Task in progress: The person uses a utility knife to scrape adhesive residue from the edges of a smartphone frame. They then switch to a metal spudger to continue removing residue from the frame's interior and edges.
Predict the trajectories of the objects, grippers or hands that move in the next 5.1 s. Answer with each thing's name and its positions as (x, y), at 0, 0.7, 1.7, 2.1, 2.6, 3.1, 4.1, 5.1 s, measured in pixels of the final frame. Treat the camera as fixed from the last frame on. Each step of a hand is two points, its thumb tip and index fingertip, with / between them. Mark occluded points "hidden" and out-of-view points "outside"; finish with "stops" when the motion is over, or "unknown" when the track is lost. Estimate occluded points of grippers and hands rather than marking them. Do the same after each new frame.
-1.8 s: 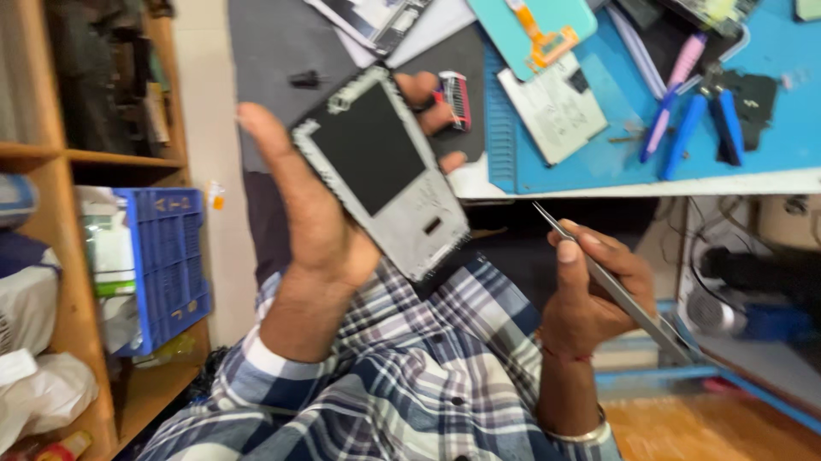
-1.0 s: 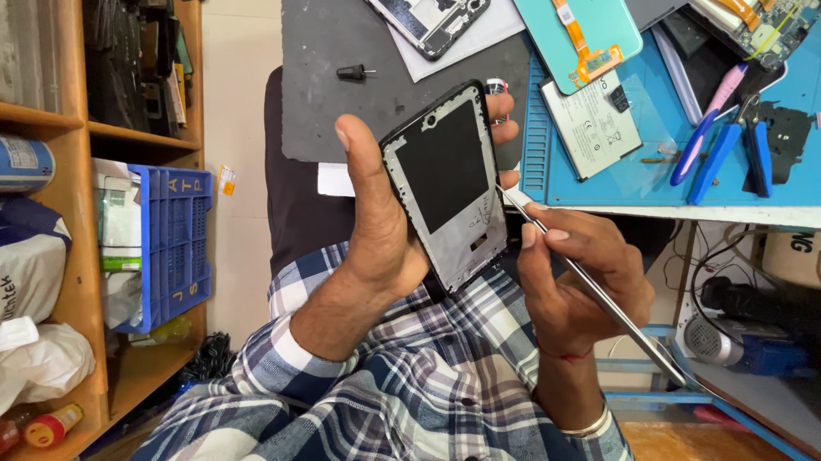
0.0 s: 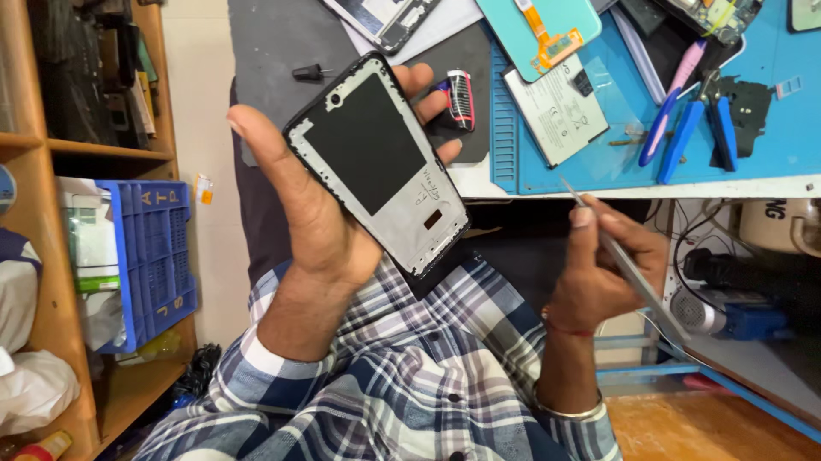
smartphone frame with black square pad: (378, 166) (257, 147) (159, 150) (171, 142) (243, 139) (252, 154) (254, 166) (348, 173)
metal tweezers: (625, 262) (651, 265) (519, 138) (527, 142) stops
metal tweezers with flat end: hidden hidden hidden hidden hidden hidden outside (589, 242)
left hand: (224, 126)/(397, 85) (42, 139)/(219, 59) outside/(100, 81) outside/(109, 71) (27, 106)/(205, 32) (55, 111)/(220, 54) (76, 127)/(221, 63) (189, 93)/(382, 69)
right hand: (586, 207)/(611, 217) (626, 222)/(624, 233) (481, 204)/(551, 84) (374, 180)/(372, 142) (370, 174)/(346, 141) (472, 62)/(475, 32) outside (538, 219)/(573, 215)

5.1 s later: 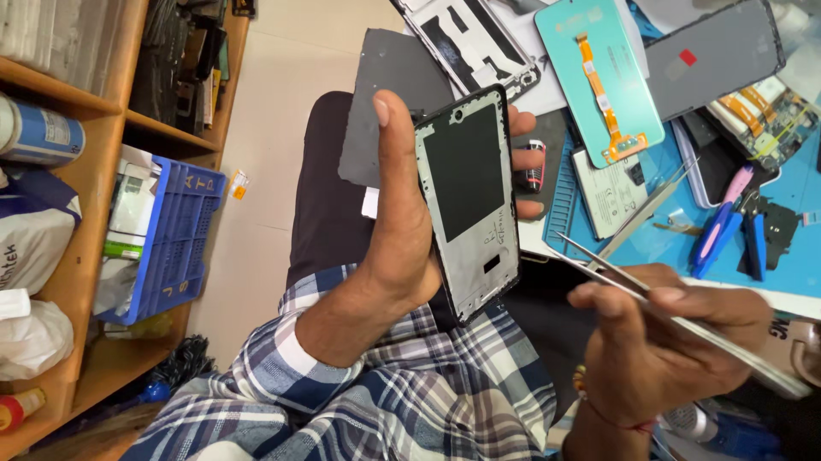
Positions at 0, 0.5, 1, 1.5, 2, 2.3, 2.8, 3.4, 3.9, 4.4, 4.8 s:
smartphone frame with black square pad: (470, 202) (479, 209) (458, 197) (460, 188) (459, 189) (459, 188) (459, 189) (472, 202) (471, 198) (462, 199) (461, 205)
metal tweezers with flat end: (680, 318) (617, 329) (629, 336) (620, 350) (609, 338) (608, 334) (604, 326) (603, 313) (596, 302) (538, 302) (540, 301)
left hand: (372, 103)/(516, 120) (374, 111)/(529, 127) (333, 113)/(487, 119) (328, 121)/(481, 119) (332, 121)/(483, 119) (335, 123)/(483, 119) (338, 122)/(482, 117) (356, 126)/(507, 133) (352, 139)/(508, 133) (334, 200)/(469, 123) (331, 242)/(461, 135)
right hand: (634, 284)/(662, 289) (571, 295)/(594, 271) (578, 295)/(603, 281) (569, 292)/(586, 288) (561, 283)/(576, 281) (559, 279)/(574, 278) (555, 273)/(573, 270) (558, 258)/(576, 253) (551, 248)/(571, 242) (516, 249)/(536, 249) (513, 250)/(537, 247)

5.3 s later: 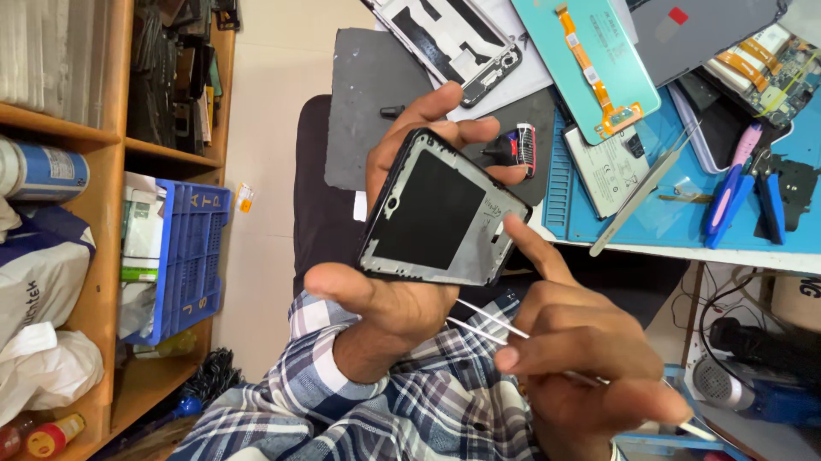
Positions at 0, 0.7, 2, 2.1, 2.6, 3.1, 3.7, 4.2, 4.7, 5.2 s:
smartphone frame with black square pad: (443, 211) (448, 208) (466, 203) (475, 199) (468, 196) (459, 196) (447, 190) (439, 191) (438, 191) (445, 192)
metal tweezers with flat end: (575, 371) (613, 203) (620, 213) (615, 222) (578, 271) (571, 268) (551, 248) (550, 250) (548, 242) (536, 226)
left hand: (301, 281)/(436, 123) (328, 238)/(459, 110) (332, 137)/(468, 94) (342, 144)/(485, 96) (330, 168)/(481, 107) (322, 173)/(474, 105) (308, 174)/(460, 100) (299, 172)/(449, 96) (297, 175)/(443, 98) (310, 179)/(457, 104)
right hand: (701, 418)/(515, 344) (518, 209)/(610, 180) (609, 218)/(624, 165) (609, 244)/(619, 186) (561, 270)/(569, 231) (552, 265)/(560, 227) (535, 254)/(545, 215) (533, 257)/(545, 223) (534, 252)/(543, 215) (521, 237)/(534, 199)

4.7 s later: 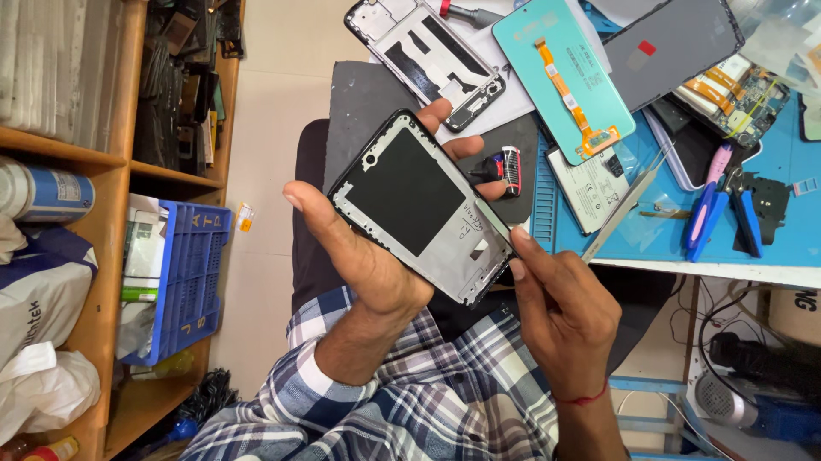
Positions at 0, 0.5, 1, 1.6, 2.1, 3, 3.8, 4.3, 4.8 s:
smartphone frame with black square pad: (418, 207) (425, 208) (431, 215) (442, 223) (446, 228) (426, 221) (404, 194) (417, 198) (418, 190)
metal tweezers with flat end: (526, 254) (514, 239) (505, 229) (495, 213) (494, 209) (579, 260) (533, 284) (559, 331) (570, 328)
left hand: (287, 195)/(421, 122) (299, 198)/(433, 127) (304, 198)/(441, 132) (336, 205)/(451, 143) (335, 200)/(467, 150) (294, 158)/(429, 146) (277, 154)/(402, 125) (289, 128)/(430, 119) (289, 131)/(427, 91)
right hand: (515, 263)/(520, 228) (501, 249)/(509, 214) (495, 242)/(503, 205) (484, 225)/(493, 185) (486, 222)/(490, 182) (581, 268)/(584, 239) (534, 284)/(538, 254) (547, 324)/(560, 307) (559, 331)/(576, 306)

